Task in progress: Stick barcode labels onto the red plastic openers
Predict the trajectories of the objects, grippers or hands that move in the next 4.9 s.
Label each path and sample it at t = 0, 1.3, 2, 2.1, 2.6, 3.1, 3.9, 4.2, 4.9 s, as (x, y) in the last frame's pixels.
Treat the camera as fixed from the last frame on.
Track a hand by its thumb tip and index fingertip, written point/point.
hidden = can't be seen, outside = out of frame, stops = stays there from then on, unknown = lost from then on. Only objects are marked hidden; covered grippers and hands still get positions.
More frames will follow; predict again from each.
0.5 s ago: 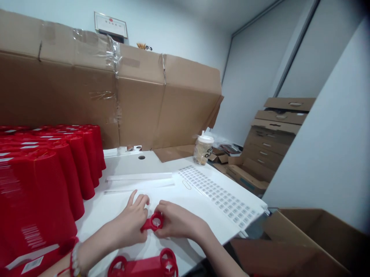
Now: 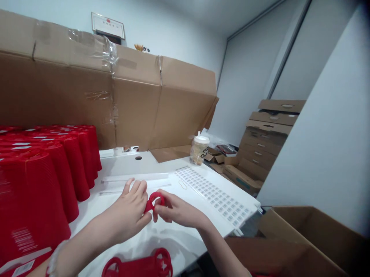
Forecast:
bunch of red plastic openers: (147, 205) (168, 190) (169, 190) (169, 190) (169, 190) (167, 191) (165, 184) (164, 186) (164, 187)
small barcode label: hidden (160, 190) (162, 192) (162, 192) (162, 192) (160, 190) (160, 184) (158, 185) (168, 190)
left hand: (149, 208)/(147, 212) (158, 182)/(140, 184) (159, 187)/(139, 185) (159, 187)/(138, 186) (160, 187)/(141, 185) (160, 183)/(147, 185) (157, 177)/(138, 163) (162, 180)/(146, 176) (153, 173)/(153, 181)
right hand: (151, 209)/(154, 209) (187, 180)/(181, 194) (188, 180)/(181, 195) (187, 180)/(180, 195) (186, 180)/(180, 196) (185, 185)/(178, 200) (180, 187)/(177, 200) (181, 183)/(176, 196) (186, 189)/(181, 187)

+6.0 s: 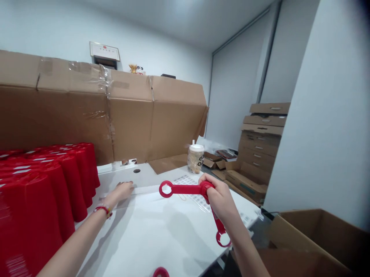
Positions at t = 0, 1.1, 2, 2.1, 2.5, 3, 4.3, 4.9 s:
bunch of red plastic openers: (190, 190) (174, 194) (176, 202) (171, 210) (168, 221) (172, 221) (178, 199) (181, 200)
long strip of barcode labels: (142, 191) (165, 207) (184, 206) (181, 205) (179, 204) (183, 203) (186, 209) (186, 211)
small barcode label: hidden hidden hidden hidden hidden hidden (179, 206) (174, 199)
small barcode label: hidden hidden hidden hidden hidden hidden (170, 254) (159, 239)
left hand: (138, 190)/(137, 184) (164, 199)/(160, 189) (146, 179)/(148, 170) (151, 179)/(148, 169) (164, 188)/(159, 188) (169, 184)/(165, 184) (179, 198)/(169, 209) (175, 193)/(163, 200)
right hand: (206, 189)/(202, 188) (188, 198)/(185, 194) (195, 202)/(183, 197) (193, 207)/(183, 207) (193, 219)/(177, 216) (195, 220)/(180, 217) (199, 200)/(189, 198) (196, 202)/(189, 202)

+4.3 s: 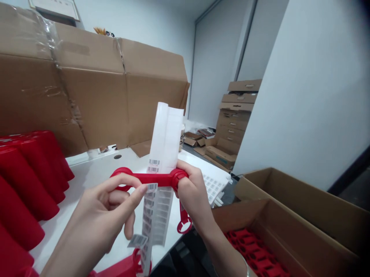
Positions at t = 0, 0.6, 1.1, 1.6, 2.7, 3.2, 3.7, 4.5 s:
long strip of barcode labels: (160, 189) (157, 191) (157, 191) (157, 192) (157, 188) (155, 190) (155, 189) (151, 189)
small barcode label: (151, 188) (148, 180) (148, 182) (149, 183) (151, 179) (154, 183) (184, 203) (177, 211)
small barcode label: (138, 241) (129, 225) (125, 227) (132, 225) hidden hidden hidden (142, 181)
left hand: (148, 179)/(141, 192) (147, 175)/(137, 183) (146, 176)/(138, 179) (150, 177)/(139, 188) unknown
right hand: (174, 178)/(165, 177) (172, 180)/(165, 180) (172, 179)/(165, 180) (170, 180)/(160, 181) (171, 176)/(158, 166) (175, 178)/(161, 166) (174, 178)/(163, 169) (167, 180)/(156, 172)

